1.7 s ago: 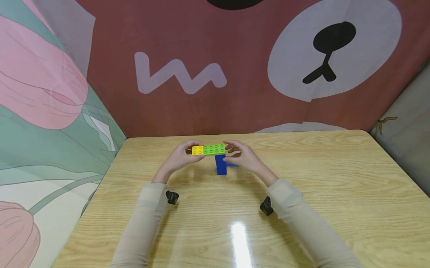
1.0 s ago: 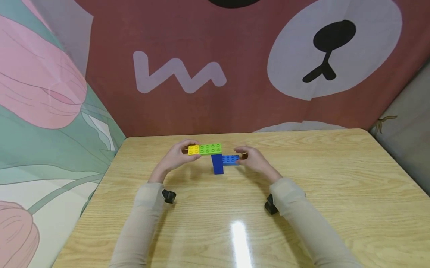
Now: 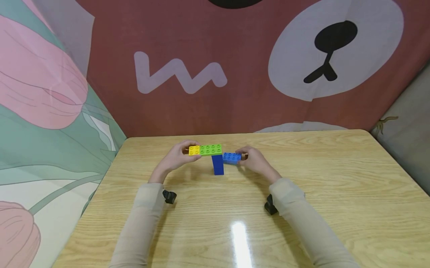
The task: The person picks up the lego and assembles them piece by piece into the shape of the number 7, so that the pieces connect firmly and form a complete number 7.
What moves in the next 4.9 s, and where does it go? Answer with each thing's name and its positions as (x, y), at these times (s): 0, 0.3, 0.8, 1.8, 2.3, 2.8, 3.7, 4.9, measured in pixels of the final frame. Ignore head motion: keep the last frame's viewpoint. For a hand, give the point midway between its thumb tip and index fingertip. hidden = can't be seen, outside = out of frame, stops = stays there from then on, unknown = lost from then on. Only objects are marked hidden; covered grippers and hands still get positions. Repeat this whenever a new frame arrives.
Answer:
lego assembly with dark blue column and green-yellow top: (217, 159) (218, 158) (222, 158) (229, 159) (230, 158) (230, 159) (230, 163) (228, 170)
long light blue lego brick: (232, 158) (234, 148) (232, 137) (216, 141) (215, 143) (212, 143) (212, 145) (207, 146)
left hand: (203, 151) (203, 152) (207, 152) (215, 148) stops
right hand: (238, 157) (242, 147) (241, 139) (225, 141) (223, 142) (221, 142) (220, 143) (214, 147)

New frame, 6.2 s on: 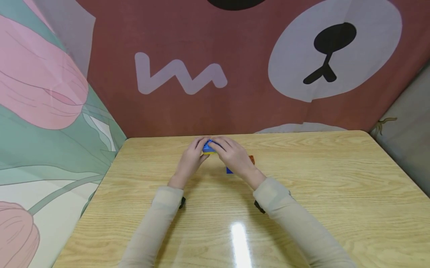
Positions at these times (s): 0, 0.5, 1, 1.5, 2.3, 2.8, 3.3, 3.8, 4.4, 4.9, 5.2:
lego assembly with dark blue column and green-yellow top: (228, 170) (229, 170) (231, 169) (231, 169) (232, 169) (232, 168) (232, 168) (233, 157) stops
right hand: (215, 147) (219, 148) (222, 146) (221, 147) (221, 147) (221, 146) (221, 147) (245, 134) (251, 151) (253, 158) (253, 159)

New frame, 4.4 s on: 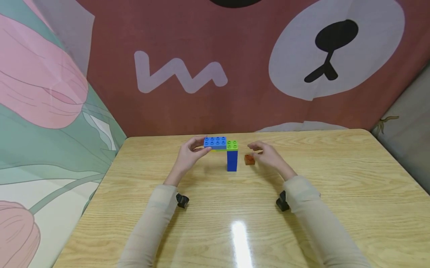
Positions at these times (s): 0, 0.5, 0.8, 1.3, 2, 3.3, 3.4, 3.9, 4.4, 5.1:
small orange-brown lego brick: (249, 159) (249, 159) (250, 159) (250, 150) (244, 135) (232, 141) (232, 141) (231, 141) stops
left hand: (210, 142) (209, 142) (210, 142) (210, 143) (210, 142) (210, 142) (211, 142) (223, 146) stops
right hand: (252, 150) (253, 158) (253, 158) (253, 151) (245, 133) (233, 140) (232, 139) (233, 139) (234, 139) (233, 146)

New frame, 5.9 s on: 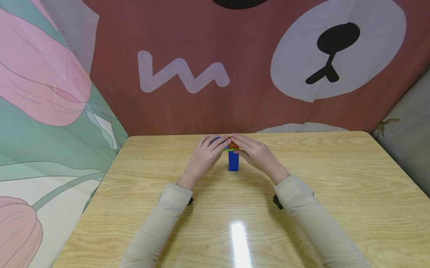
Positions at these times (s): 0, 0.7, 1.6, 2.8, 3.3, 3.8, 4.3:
lego assembly with dark blue column and green-yellow top: (233, 157) (233, 157) (233, 156) (236, 152) (236, 156) (237, 159) (239, 164)
long light blue lego brick: (217, 139) (217, 139) (219, 142) (220, 138) (220, 139) (221, 143) (223, 150)
left hand: (228, 146) (228, 146) (222, 141) (212, 139) (212, 139) (214, 143) (216, 152)
right hand: (235, 147) (235, 146) (236, 140) (242, 139) (242, 142) (242, 146) (243, 154)

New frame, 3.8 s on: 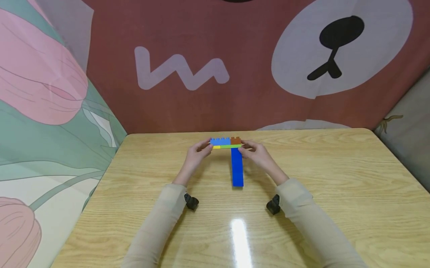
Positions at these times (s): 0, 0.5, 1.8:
long light blue lego brick: (220, 141) (223, 149) (223, 153)
small orange-brown lego brick: (236, 141) (237, 148) (237, 152)
left hand: (213, 142) (216, 150) (216, 155)
right hand: (242, 144) (243, 152) (242, 156)

